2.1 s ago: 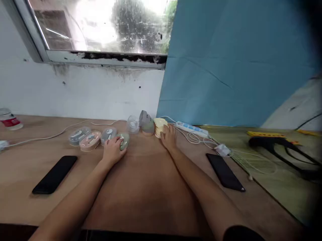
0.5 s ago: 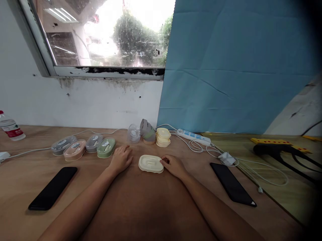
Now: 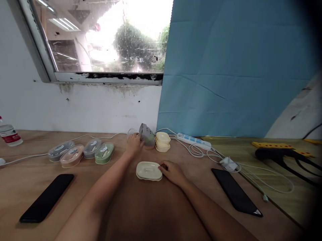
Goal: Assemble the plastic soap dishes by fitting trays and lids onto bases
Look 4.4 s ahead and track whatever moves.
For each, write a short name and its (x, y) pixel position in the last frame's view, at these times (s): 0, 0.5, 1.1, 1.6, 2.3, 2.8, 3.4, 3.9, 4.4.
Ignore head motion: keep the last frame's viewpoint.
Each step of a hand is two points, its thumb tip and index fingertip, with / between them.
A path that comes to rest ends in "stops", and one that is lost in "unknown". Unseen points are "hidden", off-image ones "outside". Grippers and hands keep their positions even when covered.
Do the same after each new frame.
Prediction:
cream soap dish base: (149, 171) (149, 175) (148, 186) (148, 186) hidden hidden hidden hidden hidden
gray slotted soap tray: (145, 132) (142, 126) (148, 165) (149, 171) (147, 176) (147, 176) stops
clear soap dish lid: (132, 133) (132, 133) (132, 133) (132, 133) (132, 133) (132, 133) (134, 137) (133, 141) (147, 169)
left hand: (143, 141)/(141, 135) (140, 129)/(140, 129) (136, 158)/(137, 159) (141, 186)/(139, 162) unknown
right hand: (160, 167)/(159, 168) (159, 170)/(158, 171) (160, 164)/(158, 152) (158, 166)/(155, 165) (154, 171)/(153, 171) (154, 170)/(152, 166) (155, 171)/(152, 167) (155, 170)/(158, 154) (153, 180)/(156, 156)

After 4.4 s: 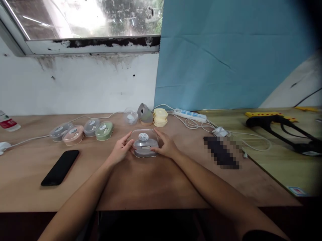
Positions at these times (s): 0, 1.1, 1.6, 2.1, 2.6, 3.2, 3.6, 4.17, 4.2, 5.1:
gray slotted soap tray: (146, 148) (147, 148) (144, 144) (133, 135) (118, 129) (111, 126) (107, 125) stops
clear soap dish lid: (145, 140) (147, 145) (144, 142) (132, 133) (118, 127) (111, 125) (106, 123) stops
cream soap dish base: hidden hidden hidden hidden (161, 114) (159, 114) (159, 114) (163, 120) (161, 122) (143, 149)
left hand: (134, 140)/(132, 131) (138, 145)/(139, 141) (140, 149)/(140, 138) (129, 142)/(129, 134) (119, 134)/(116, 129) (112, 131)/(109, 126) (109, 131)/(105, 126) (127, 135)/(122, 126) (129, 137)/(125, 126) (145, 159)/(140, 139)
right hand: (151, 149)/(154, 129) (154, 156)/(151, 137) (153, 148)/(151, 133) (154, 144)/(152, 133) (154, 143)/(152, 134) (160, 122)/(161, 115) (163, 119)/(162, 117) (166, 130)/(166, 129) (165, 133)/(165, 131) (154, 132)/(152, 128)

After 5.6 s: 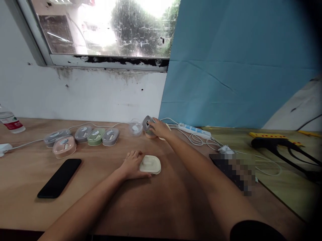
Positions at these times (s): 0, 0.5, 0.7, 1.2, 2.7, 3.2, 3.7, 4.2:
gray slotted soap tray: (148, 125) (150, 116) (147, 139) (147, 150) (148, 164) (140, 151) (140, 150) (144, 155)
left hand: (151, 178)/(147, 155) (143, 157)/(137, 141) (140, 154)/(127, 133) (143, 161)/(137, 141) (141, 173)/(141, 156) (137, 157)/(133, 143) (135, 137)/(135, 130) (133, 135)/(133, 132)
right hand: (151, 128)/(148, 123) (156, 123)/(156, 124) (161, 138)/(156, 141) (160, 158)/(161, 140) (156, 178)/(150, 155) (155, 163)/(153, 147) (153, 162)/(151, 147) (148, 167)/(146, 160)

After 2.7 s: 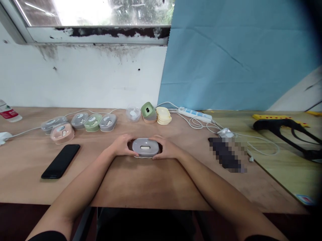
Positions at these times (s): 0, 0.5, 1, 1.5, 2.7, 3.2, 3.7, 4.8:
gray slotted soap tray: (145, 147) (138, 135) (138, 135) (142, 139) (146, 141) (147, 142) (147, 143) (141, 136)
clear soap dish lid: (133, 113) (133, 113) (133, 113) (134, 114) (146, 136) (147, 139) (147, 140) (141, 134)
left hand: (138, 156)/(139, 140) (135, 142)/(131, 129) (132, 122)/(132, 116) (131, 121)/(131, 117) (135, 130)/(138, 129) (139, 133)/(140, 133) (141, 136)/(138, 135) (142, 141)/(142, 136)
right hand: (154, 160)/(148, 139) (153, 147)/(151, 132) (151, 145)/(149, 132) (146, 151)/(144, 144) (150, 147)/(152, 133) (150, 148)/(151, 135) (151, 150)/(150, 136) (156, 137)/(156, 129)

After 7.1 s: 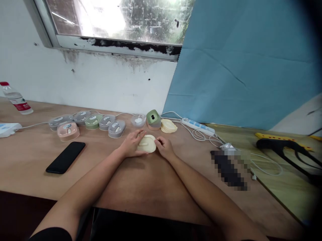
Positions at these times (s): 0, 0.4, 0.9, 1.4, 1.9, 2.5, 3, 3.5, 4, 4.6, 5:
cream soap dish base: (147, 143) (148, 151) (148, 150) (150, 153) (149, 156) (149, 156) (149, 156) (149, 156) (149, 156) hidden hidden
green slotted soap tray: (153, 117) (153, 117) (152, 117) (156, 111) (153, 137) (153, 142) (151, 145) (150, 149) (149, 150) (150, 145) (150, 145)
left hand: (148, 155)/(147, 132) (148, 160)/(149, 143) (147, 159)/(149, 144) (149, 162)/(152, 147) (145, 143)/(141, 129) (144, 143)/(144, 135) (143, 151)/(143, 138) (143, 156)/(146, 142) unknown
right hand: (155, 140)/(156, 144) (155, 142)/(159, 147) (157, 122)/(156, 117) (159, 120)/(159, 120) (171, 138)/(162, 140) (158, 153)/(159, 135) (156, 157)/(156, 140) (156, 163)/(154, 144) (155, 163)/(153, 142) (154, 156)/(152, 138) (153, 156)/(153, 137)

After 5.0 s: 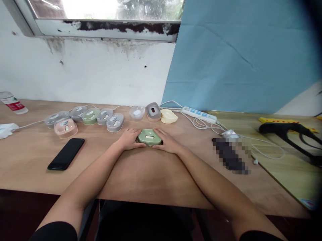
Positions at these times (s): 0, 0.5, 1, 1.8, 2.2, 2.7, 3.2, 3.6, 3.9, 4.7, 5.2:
green slotted soap tray: (149, 137) (149, 136) (150, 135) (149, 137) (149, 137) (150, 136) (150, 136) (150, 136) (150, 137) (143, 132) (130, 124)
clear soap dish lid: (137, 112) (137, 112) (139, 108) (151, 127) (149, 130) (150, 133) (150, 133) (150, 134) (150, 134) (143, 130) (130, 121)
left hand: (146, 146)/(144, 130) (140, 120)/(138, 115) (135, 117)/(133, 114) (139, 131)/(139, 127) (137, 126)/(138, 121) (144, 135)/(139, 120) (145, 136)/(142, 125) (143, 133)/(142, 128) (143, 133)/(141, 128) (144, 134)/(145, 128) (134, 127)/(132, 122)
right hand: (153, 148)/(152, 128) (153, 147)/(153, 127) (153, 147)/(154, 127) (158, 136)/(168, 119) (155, 140)/(160, 123) (156, 139)/(160, 128) (155, 143)/(157, 127) (156, 142)/(157, 126) (156, 142)/(156, 126) (157, 138)/(156, 130) (158, 137)/(157, 129)

